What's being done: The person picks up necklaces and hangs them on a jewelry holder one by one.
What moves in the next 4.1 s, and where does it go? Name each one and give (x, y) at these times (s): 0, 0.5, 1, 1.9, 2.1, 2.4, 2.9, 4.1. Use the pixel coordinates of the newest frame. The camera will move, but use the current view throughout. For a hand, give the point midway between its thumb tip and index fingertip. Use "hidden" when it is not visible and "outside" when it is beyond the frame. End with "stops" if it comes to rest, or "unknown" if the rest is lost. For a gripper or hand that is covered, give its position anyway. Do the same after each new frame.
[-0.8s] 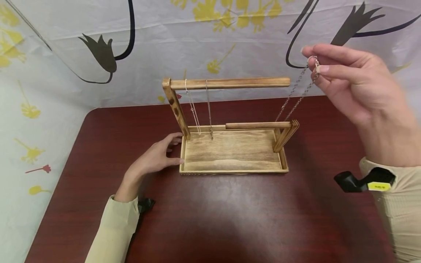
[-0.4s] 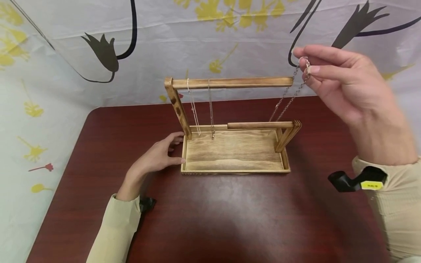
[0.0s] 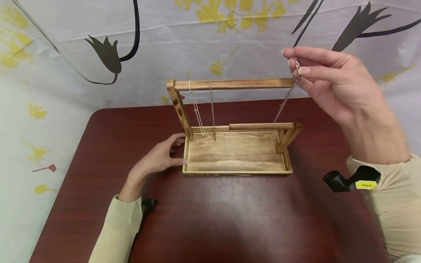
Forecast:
chunky silver chain necklace: (288, 94) (271, 94) (264, 99) (246, 105) (240, 106) (234, 107) (231, 108) (229, 108)
right hand: (301, 60) (289, 58) (277, 63) (261, 74) (258, 76) (254, 80) (253, 84) unknown

